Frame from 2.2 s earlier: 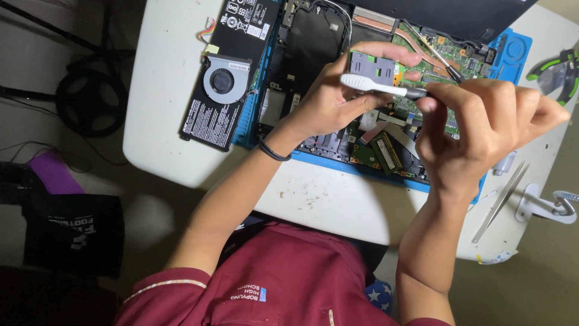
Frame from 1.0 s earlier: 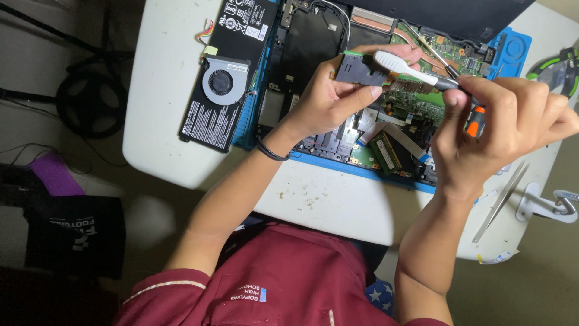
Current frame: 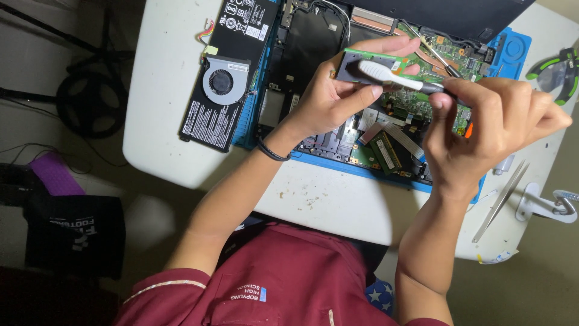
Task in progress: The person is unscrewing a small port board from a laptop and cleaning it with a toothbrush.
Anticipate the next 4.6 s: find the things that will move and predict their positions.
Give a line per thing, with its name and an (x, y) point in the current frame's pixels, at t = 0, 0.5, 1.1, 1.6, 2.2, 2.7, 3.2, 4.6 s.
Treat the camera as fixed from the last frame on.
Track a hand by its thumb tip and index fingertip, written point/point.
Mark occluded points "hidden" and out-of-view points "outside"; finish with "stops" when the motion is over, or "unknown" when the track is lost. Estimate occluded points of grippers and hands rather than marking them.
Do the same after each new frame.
small green port board: (392, 72) (394, 73) (385, 73) (387, 74) (387, 73) (385, 73) (381, 64) (377, 60)
white and gray toothbrush: (434, 89) (406, 95) (443, 82) (444, 83) (436, 87) (454, 83) (453, 88) (455, 91)
left hand: (384, 87)/(403, 46) (384, 83)/(403, 43) (380, 84)/(402, 41) (384, 85)/(407, 45) (381, 84)/(402, 40) (381, 82)/(403, 40) (369, 71)/(393, 32) (367, 67)/(386, 36)
right hand: (446, 90)/(448, 85) (410, 101)/(420, 88) (457, 83)/(457, 82) (457, 81)/(458, 83) (452, 78)/(450, 82) (465, 84)/(467, 88) (464, 84)/(462, 86) (464, 82)/(464, 100)

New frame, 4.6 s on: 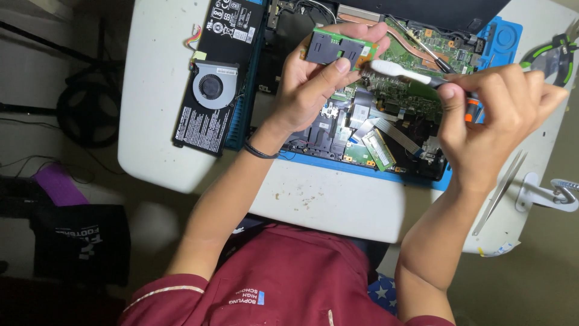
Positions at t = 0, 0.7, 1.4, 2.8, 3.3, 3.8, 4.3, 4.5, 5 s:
small green port board: (358, 57) (353, 53) (351, 52) (348, 50) (340, 45) (349, 51) (356, 57) (355, 60) (358, 61)
white and gray toothbrush: (441, 84) (445, 79) (445, 89) (447, 81) (452, 82) (439, 86) (421, 85) (411, 83) (415, 83)
left hand: (349, 65)/(366, 33) (345, 57)/(358, 26) (341, 54)/(355, 27) (340, 52)/(350, 25) (328, 46)/(339, 21) (339, 52)/(350, 26) (346, 57)/(359, 33) (349, 62)/(362, 37) (349, 65)/(362, 40)
right hand: (449, 74)/(451, 93) (459, 72)/(455, 81) (455, 80)/(458, 95) (460, 71)/(458, 85) (463, 74)/(457, 93) (448, 79)/(448, 95) (426, 82)/(431, 88) (418, 80)/(424, 86) (422, 79)/(427, 87)

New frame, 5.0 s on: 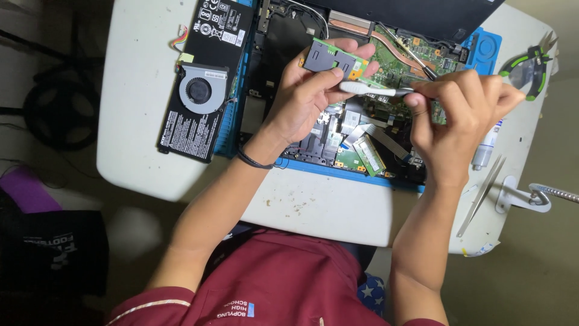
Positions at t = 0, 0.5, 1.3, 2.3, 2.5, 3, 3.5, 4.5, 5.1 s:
small green port board: (352, 70) (350, 71) (356, 73) (343, 62) (340, 60) (334, 56) (344, 65) (347, 55) (337, 56)
white and gray toothbrush: (407, 92) (409, 88) (437, 86) (467, 97) (466, 98) (422, 84) (399, 93) stops
left hand: (343, 73)/(356, 48) (343, 74)/(356, 47) (347, 73)/(358, 48) (331, 61)/(341, 39) (328, 60)/(336, 36) (320, 56)/(330, 29) (328, 68)/(346, 38) (329, 52)/(354, 28) (325, 54)/(325, 20)
right hand: (414, 89)/(418, 97) (423, 80)/(426, 92) (442, 79)/(441, 96) (455, 92)/(452, 106) (453, 93)/(449, 106) (419, 90)/(422, 95) (384, 91)/(383, 81) (340, 118)/(349, 114) (359, 108)/(365, 107)

